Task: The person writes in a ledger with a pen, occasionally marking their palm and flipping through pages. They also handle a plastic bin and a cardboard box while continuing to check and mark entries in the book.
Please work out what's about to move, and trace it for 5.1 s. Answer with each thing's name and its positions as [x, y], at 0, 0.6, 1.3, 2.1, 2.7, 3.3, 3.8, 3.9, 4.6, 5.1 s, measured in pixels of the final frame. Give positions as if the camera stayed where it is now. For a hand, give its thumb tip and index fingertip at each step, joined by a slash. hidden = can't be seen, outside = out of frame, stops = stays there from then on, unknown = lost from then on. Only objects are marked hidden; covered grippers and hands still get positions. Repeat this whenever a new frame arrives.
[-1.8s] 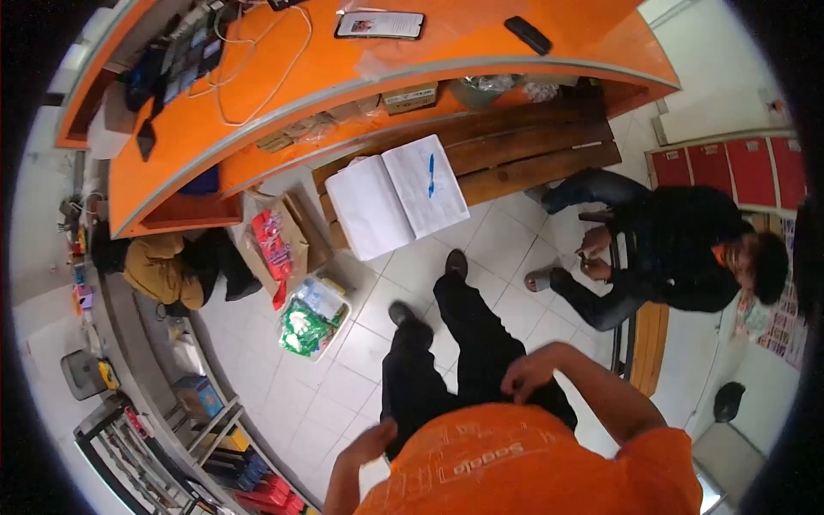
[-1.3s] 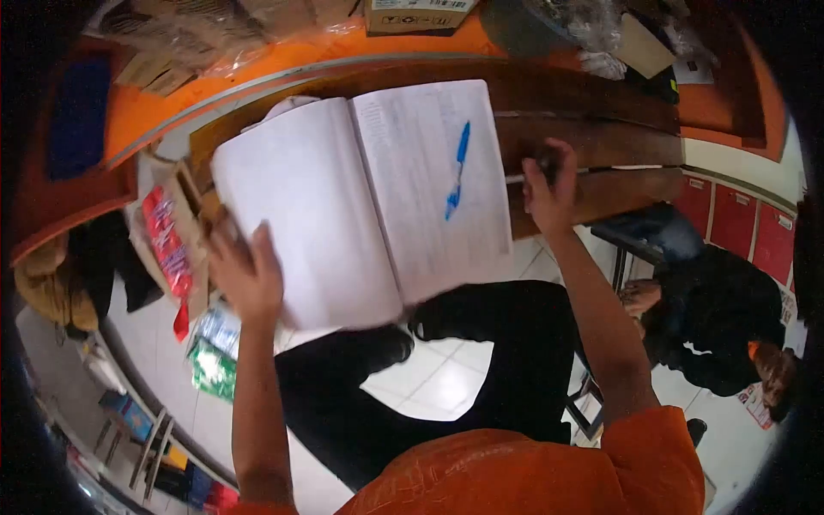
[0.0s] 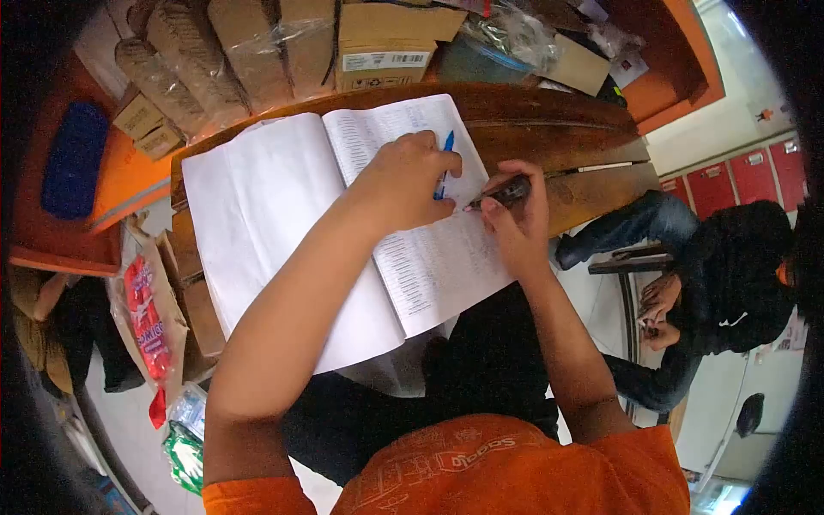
blue ballpoint pen: [444, 164] [445, 165] [446, 167] [446, 167] [447, 168] [444, 123] [451, 110] [454, 113] [452, 135] [461, 136]
black correction tape dispenser: [502, 193] [500, 193] [503, 188] [503, 185] [517, 186] [585, 36] hidden hidden hidden hidden
left hand: [444, 200]/[452, 171] [445, 199]/[448, 170] [448, 200]/[454, 171] [447, 199]/[454, 171] [448, 198]/[456, 172] [433, 141]/[444, 123] [360, 84]/[329, 69] [330, 87]/[302, 71] [316, 118]/[300, 132] [316, 120]/[299, 127]
right hand: [482, 200]/[501, 164] [477, 198]/[496, 168] [476, 198]/[501, 164] [479, 196]/[502, 168] [498, 196]/[521, 165] [498, 138]/[492, 95] [434, 108]/[446, 93] [441, 109]/[455, 92] [438, 127]/[454, 122] [444, 127]/[460, 117]

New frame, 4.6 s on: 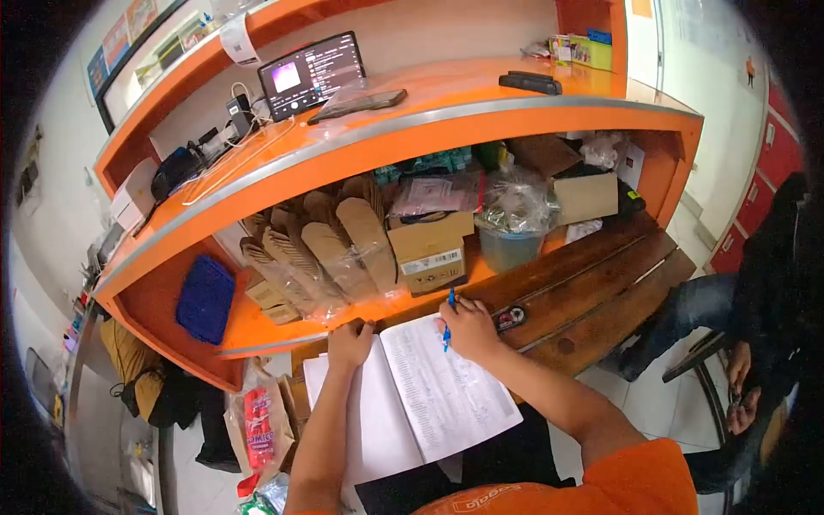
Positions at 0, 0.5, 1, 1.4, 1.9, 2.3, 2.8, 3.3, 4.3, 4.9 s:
blue ballpoint pen: [449, 319] [451, 320] [520, 323] [482, 90] [511, 263] [520, 293] [522, 294] [460, 270] [486, 269] [434, 308]
left hand: [369, 318]/[365, 324] [369, 320]/[364, 321] [369, 321]/[366, 326] [369, 325]/[365, 324] [369, 325]/[365, 321] [371, 323]/[367, 320] [370, 324]/[369, 323] [367, 321]/[365, 321] [352, 272]/[419, 262] [361, 264]/[427, 247]
right hand: [438, 317]/[449, 311] [439, 317]/[447, 308] [496, 326]/[517, 307] [438, 80]/[476, 61] [492, 258]/[504, 246] [506, 290]/[518, 283] [498, 299]/[521, 285] [442, 271]/[459, 267] [473, 253]/[477, 250] [418, 297]/[418, 287]

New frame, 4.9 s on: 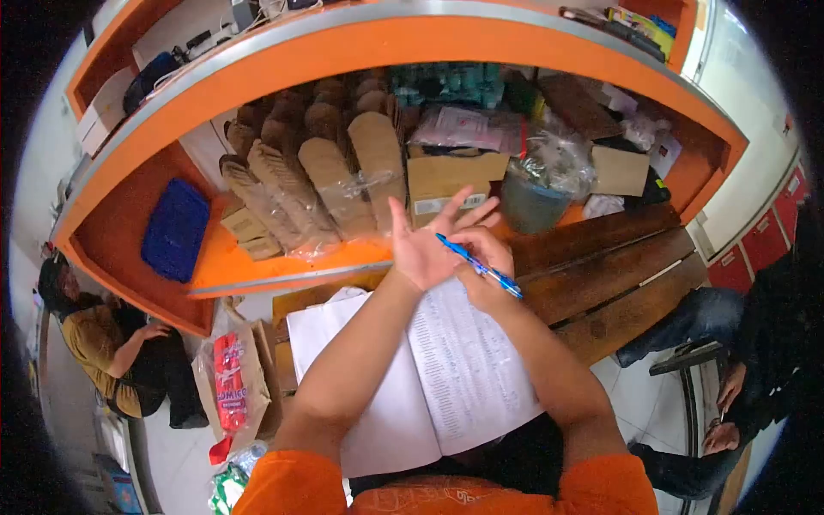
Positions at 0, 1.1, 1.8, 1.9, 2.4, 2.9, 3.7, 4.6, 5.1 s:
blue ballpoint pen: [479, 265] [470, 264] [473, 262] [477, 260] [592, 453] [513, 236] [475, 277] stops
right hand: [460, 248]/[462, 235] [449, 260]/[447, 242] [450, 255]/[450, 240] [450, 253]/[451, 240] [511, 498]/[436, 478] [502, 221]/[466, 232] [451, 263]/[447, 249] [444, 268]/[447, 252] [449, 261]/[447, 250]

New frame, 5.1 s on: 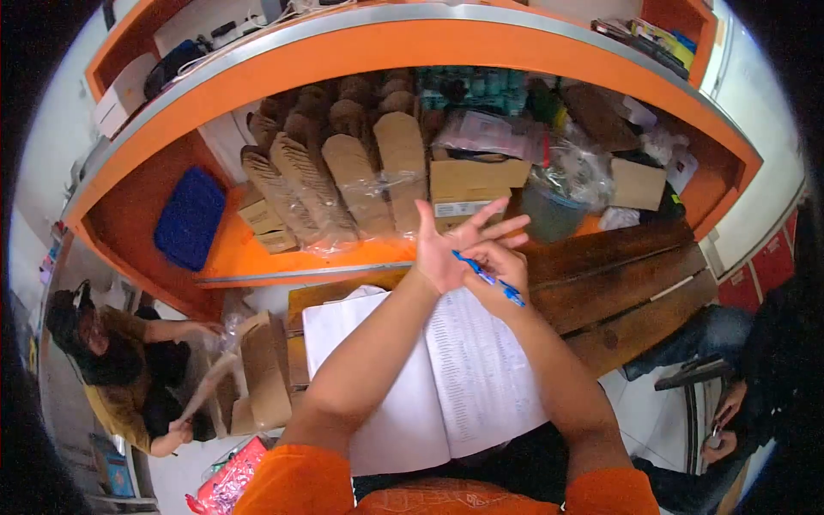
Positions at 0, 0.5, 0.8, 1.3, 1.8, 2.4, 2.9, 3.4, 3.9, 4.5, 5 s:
blue ballpoint pen: [488, 277] [490, 278] [491, 274] [494, 277] [494, 272] [492, 274] [489, 274] [507, 266] [517, 254] [527, 242] [529, 244]
right hand: [465, 263]/[465, 252] [467, 262]/[467, 252] [468, 259]/[468, 251] [470, 260]/[469, 248] [470, 262]/[468, 249] [467, 262]/[467, 255] [467, 263]/[465, 252] [482, 249]/[483, 244] [513, 218]/[507, 218] [512, 219]/[503, 223] [519, 218]/[507, 225]

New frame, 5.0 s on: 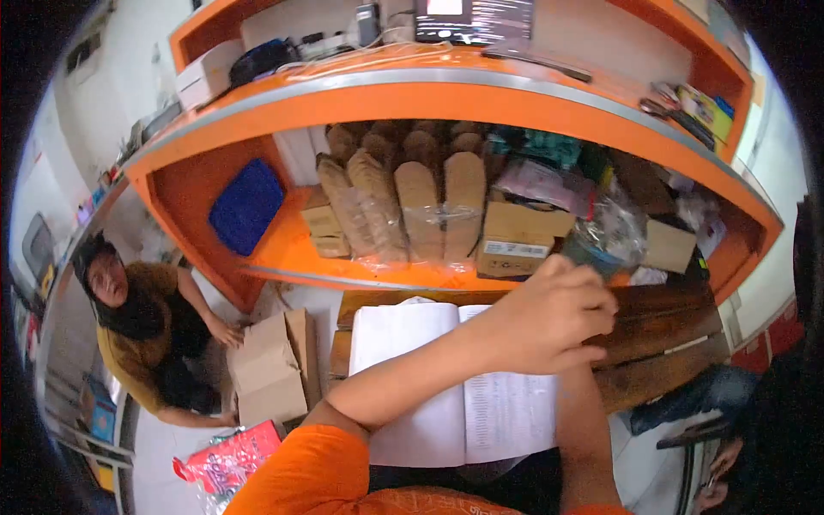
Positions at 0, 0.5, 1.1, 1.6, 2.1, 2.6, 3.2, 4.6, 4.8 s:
open white ledger book: [460, 384] [460, 384] [460, 384] [460, 384] [455, 356] stops
left hand: [596, 366]/[604, 330] [469, 464]/[499, 404] [437, 440]/[461, 393] [504, 444]/[528, 395] [502, 293]/[494, 271] [506, 295]/[502, 272] [512, 301]/[502, 269] [499, 282]/[494, 276] [505, 283]/[497, 282]
right hand: [558, 261]/[546, 266] [555, 261]/[546, 263] [540, 263]/[539, 264] [535, 274]/[539, 273] [540, 273]/[544, 263] [553, 264]/[555, 258] [530, 276]/[545, 279] [558, 266]/[560, 274] [552, 263]/[557, 271]

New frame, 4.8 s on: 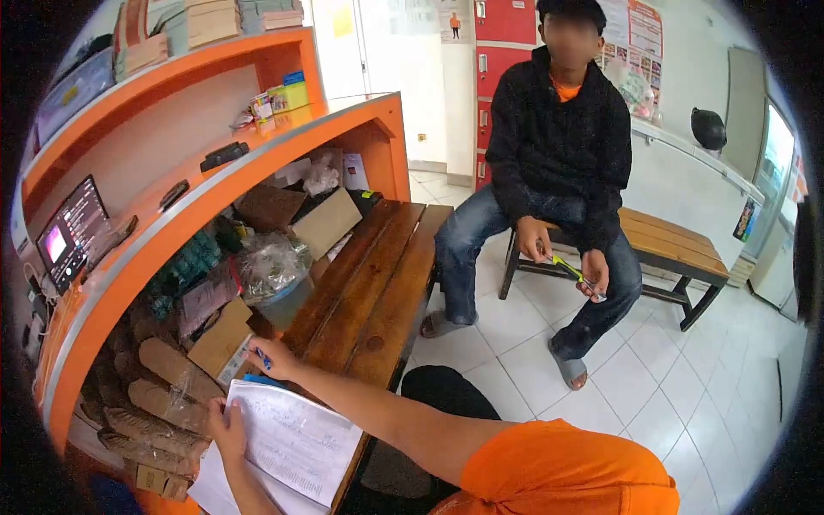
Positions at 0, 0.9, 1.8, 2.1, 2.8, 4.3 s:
blue ballpoint pen: [263, 359] [280, 364] [276, 360] hidden hidden [325, 348]
open white ledger book: [273, 463] [278, 483] [213, 492] stops
left hand: [233, 399]/[230, 404] [236, 406]/[229, 401] outside/[121, 488] outside/[98, 418] [289, 456]/[199, 395] [335, 440]/[319, 431]
right hand: [242, 351]/[252, 350] [255, 373]/[262, 365] [262, 366]/[257, 361] [263, 372]/[262, 368] [283, 367]/[288, 363] [291, 348]/[296, 356]

